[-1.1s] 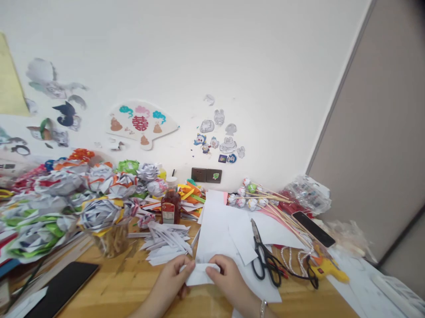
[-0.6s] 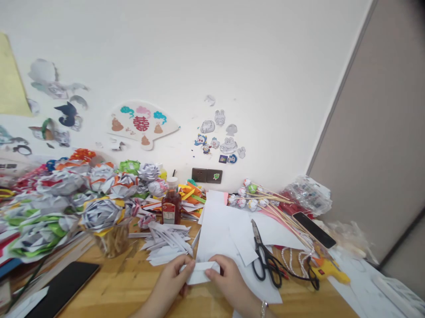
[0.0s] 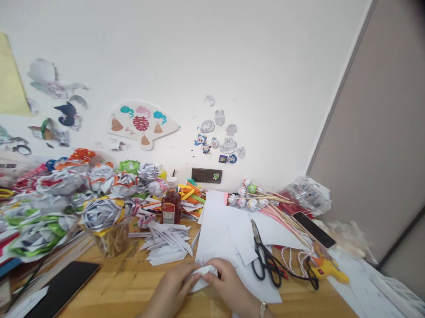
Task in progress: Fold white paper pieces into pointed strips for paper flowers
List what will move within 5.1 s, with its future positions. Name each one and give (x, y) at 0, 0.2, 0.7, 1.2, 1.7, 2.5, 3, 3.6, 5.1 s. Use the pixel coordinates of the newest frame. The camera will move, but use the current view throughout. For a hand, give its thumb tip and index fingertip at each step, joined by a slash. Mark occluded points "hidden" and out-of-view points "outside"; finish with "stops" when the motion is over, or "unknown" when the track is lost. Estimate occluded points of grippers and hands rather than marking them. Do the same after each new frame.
small white paper piece: (202, 276) (200, 276) (200, 278) (201, 281) (201, 282) (201, 284) (202, 285) (200, 289) (204, 268)
left hand: (202, 273)/(207, 273) (199, 267)/(202, 277) (200, 267)/(202, 278) (203, 276)/(207, 277) (202, 273)/(203, 282) (203, 273)/(206, 282) (203, 274)/(200, 290) (201, 276)/(203, 291) (196, 257)/(191, 271)
right hand: (204, 274)/(201, 273) (206, 272)/(204, 269) (209, 270)/(201, 269) (207, 271)/(201, 276) (206, 271)/(202, 278) (205, 270)/(206, 285) (205, 269)/(207, 284) (205, 274)/(204, 287) (215, 256)/(217, 267)

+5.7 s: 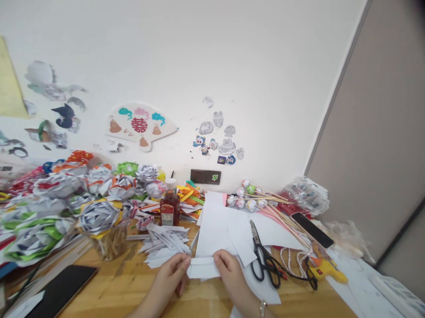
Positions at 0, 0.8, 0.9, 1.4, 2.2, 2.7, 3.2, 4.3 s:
small white paper piece: (203, 267) (200, 278) (201, 279) (202, 288) (200, 268) (200, 276) (198, 261) (196, 264)
left hand: (193, 257)/(188, 270) (194, 260)/(188, 275) (194, 262)/(190, 276) (197, 271)/(198, 280) (193, 258)/(190, 267) (198, 265)/(194, 273) (193, 255)/(192, 258) (191, 253)/(187, 269)
right hand: (214, 254)/(215, 267) (209, 268)/(208, 276) (210, 267)/(209, 277) (206, 276)/(204, 283) (214, 255)/(211, 273) (207, 266)/(204, 265) (214, 257)/(210, 248) (207, 269)/(205, 273)

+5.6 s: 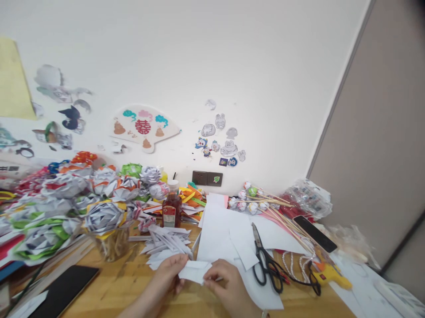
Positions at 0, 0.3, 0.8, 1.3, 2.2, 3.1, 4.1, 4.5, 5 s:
small white paper piece: (195, 271) (197, 268) (200, 270) (199, 269) (203, 261) (204, 259) (204, 264) (203, 268) (202, 272)
left hand: (192, 255)/(188, 273) (194, 256)/(190, 270) (200, 266)/(197, 274) (200, 264)/(195, 274) (202, 274)/(193, 263) (199, 268)/(190, 275) (202, 269)/(191, 276) (205, 273)/(192, 268) (208, 277)/(201, 282)
right hand: (205, 282)/(203, 281) (206, 276)/(202, 267) (209, 270)/(206, 273) (209, 270)/(209, 275) (215, 259)/(218, 265) (215, 259)/(218, 265) (214, 263)/(215, 266) (215, 264)/(217, 260) (207, 280)/(207, 261)

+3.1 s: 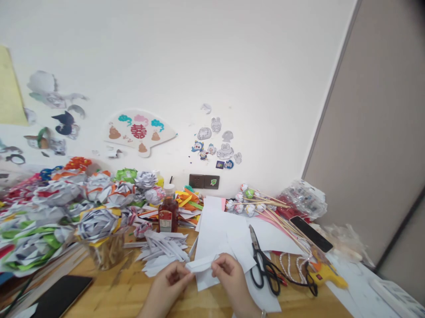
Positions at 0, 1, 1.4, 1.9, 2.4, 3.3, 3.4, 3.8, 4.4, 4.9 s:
small white paper piece: (201, 264) (201, 269) (200, 273) (199, 277) (199, 280) (200, 276) (199, 276) (204, 269) stops
left hand: (195, 273)/(187, 281) (199, 274)/(188, 282) (201, 279)/(189, 274) (205, 282)/(198, 288) (206, 285)/(196, 292) (204, 282)/(196, 290) (203, 282)/(197, 288) stops
right hand: (212, 263)/(215, 270) (211, 267)/(212, 271) (212, 268)/(214, 265) (204, 286)/(204, 265) (203, 283)/(203, 270) (206, 274)/(205, 265) (207, 272)/(207, 264) (216, 258)/(216, 253) (213, 265)/(213, 258) (212, 263)/(213, 257)

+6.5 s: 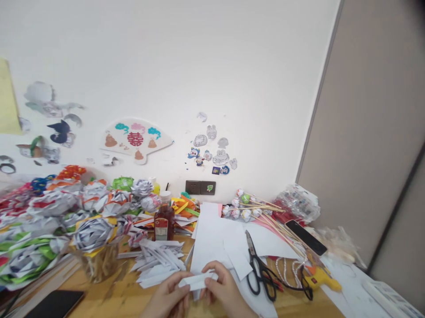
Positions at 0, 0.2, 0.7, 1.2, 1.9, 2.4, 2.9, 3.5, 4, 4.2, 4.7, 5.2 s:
small white paper piece: (197, 281) (197, 282) (196, 283) (195, 281) (199, 276) (200, 276) (200, 274) (200, 274) (196, 281) (195, 287) (194, 295) (197, 294)
left hand: (193, 281)/(196, 281) (193, 280)/(195, 280) (191, 279)/(193, 279) (189, 278)/(194, 272) (187, 272)/(185, 280) (188, 275)/(186, 289) (187, 273)/(185, 286) (186, 270)/(189, 292) (193, 281)/(192, 301) (196, 289)/(194, 308) (200, 298)/(201, 317) (202, 297)/outside
right hand: (204, 279)/(204, 274) (202, 280)/(201, 276) (201, 282)/(199, 281) (203, 280)/(201, 280) (203, 279)/(204, 272) (207, 272)/(207, 266) (210, 268)/(209, 262) (211, 267)/(211, 262) (205, 275)/(205, 267) (202, 282)/(203, 273) (200, 286)/(202, 297) (200, 286)/(199, 307)

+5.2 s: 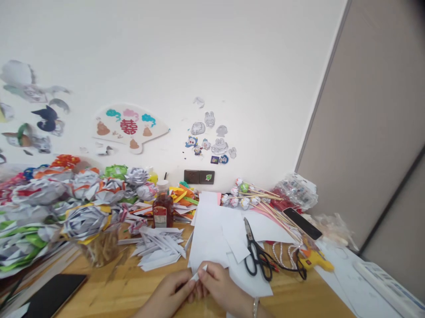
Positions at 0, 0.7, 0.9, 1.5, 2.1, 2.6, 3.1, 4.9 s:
small white paper piece: (196, 276) (198, 279) (198, 280) (196, 277) (197, 278) (194, 279) (196, 274) (197, 285)
left hand: (201, 280)/(201, 301) (199, 281)/(201, 302) (200, 283)/(201, 301) (197, 279)/(191, 298) (198, 282)/(194, 298) (199, 279)/(193, 296) (195, 272)/(193, 290) (200, 284)/(190, 297)
right hand: (199, 269)/(198, 287) (202, 266)/(198, 292) (202, 265)/(197, 293) (200, 268)/(198, 284) (201, 265)/(206, 286) (194, 276)/(204, 292) (202, 265)/(204, 290) (199, 278)/(198, 282)

